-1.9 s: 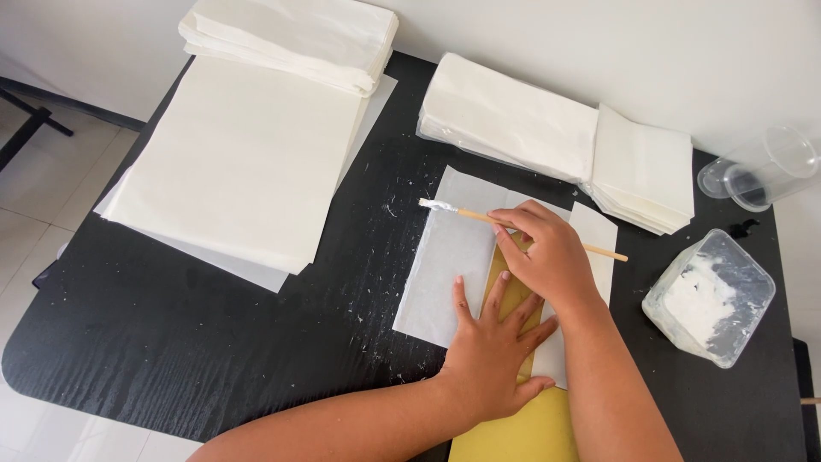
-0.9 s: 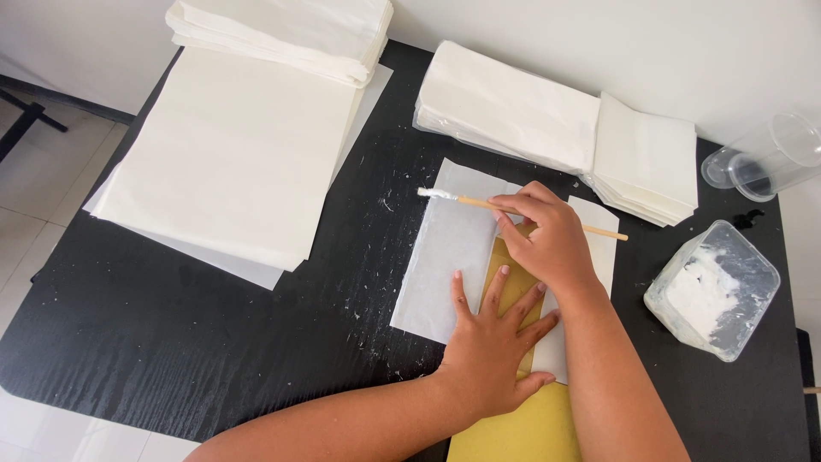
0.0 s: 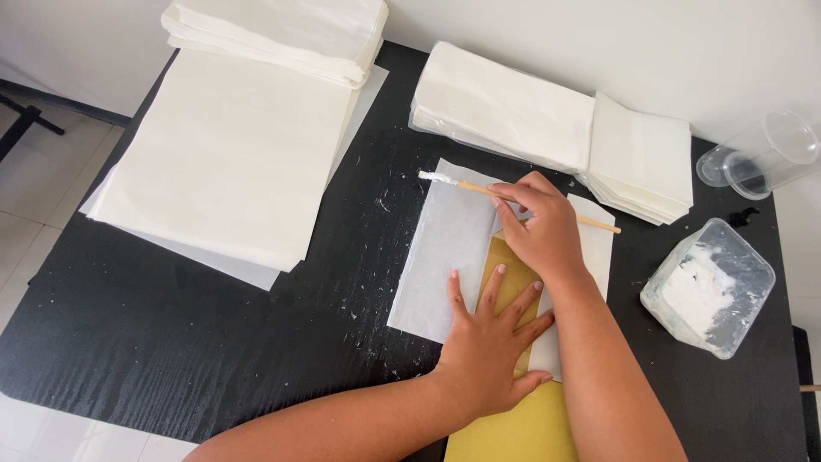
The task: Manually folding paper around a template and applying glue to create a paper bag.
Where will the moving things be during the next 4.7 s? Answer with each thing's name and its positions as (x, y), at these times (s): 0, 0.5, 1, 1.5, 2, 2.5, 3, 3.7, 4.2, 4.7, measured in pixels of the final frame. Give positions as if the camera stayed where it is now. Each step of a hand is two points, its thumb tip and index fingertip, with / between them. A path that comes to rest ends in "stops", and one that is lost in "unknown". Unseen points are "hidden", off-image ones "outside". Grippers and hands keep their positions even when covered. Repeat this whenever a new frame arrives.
wooden glue stick: (520, 201) (531, 190) (538, 202) (528, 203) (532, 198) (570, 224) (555, 219) (554, 224) (555, 188) (549, 178)
right hand: (498, 199)/(489, 189) (511, 188)/(502, 170) (509, 202)/(496, 189) (498, 203)/(485, 192) (509, 198)/(496, 182) (526, 208)/(506, 195) (509, 212)/(490, 204) (507, 214)/(493, 209) (516, 187)/(506, 178) (511, 176)/(505, 169)

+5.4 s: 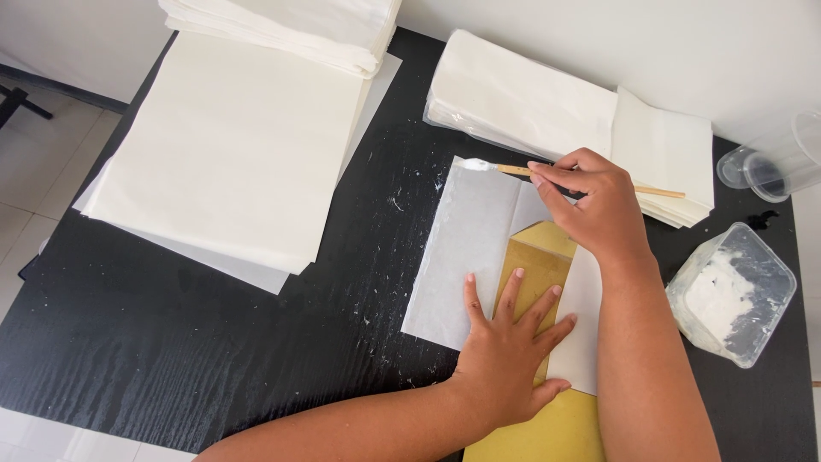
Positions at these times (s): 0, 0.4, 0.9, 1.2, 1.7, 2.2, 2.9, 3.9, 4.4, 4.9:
wooden glue stick: (572, 180) (572, 181) (552, 186) (551, 188) (551, 184) (544, 180) (546, 187) (553, 177) (585, 176) (556, 188)
right hand: (537, 180)/(529, 170) (540, 174)/(532, 162) (523, 186)/(512, 175) (526, 185)/(514, 174) (523, 179)/(512, 170) (522, 174)/(512, 162) (529, 180)/(509, 184) (536, 168)/(517, 162) (559, 179)/(529, 177) (521, 182)/(508, 175)

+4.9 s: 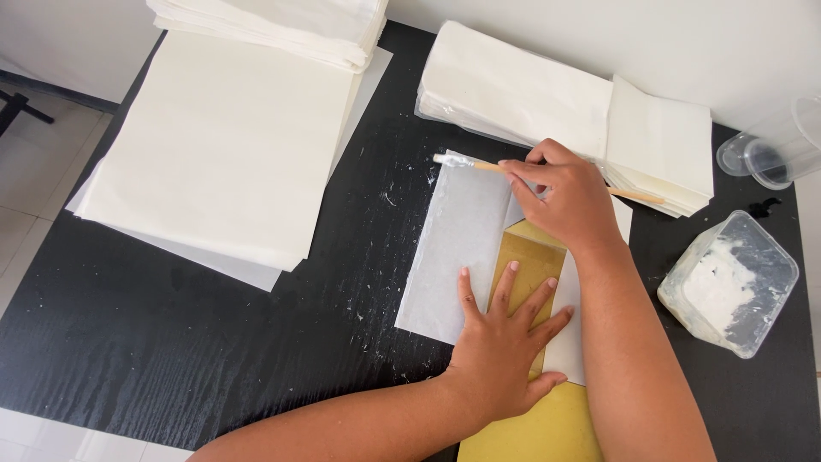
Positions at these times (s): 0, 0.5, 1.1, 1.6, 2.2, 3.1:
wooden glue stick: (549, 180) (543, 173) (551, 173) (734, 176) outside outside
right hand: (514, 174)/(501, 168) (515, 166)/(502, 164) (519, 164)/(507, 162) (715, 170)/(688, 170) (819, 302)/(808, 260) (563, 260)/(582, 221)

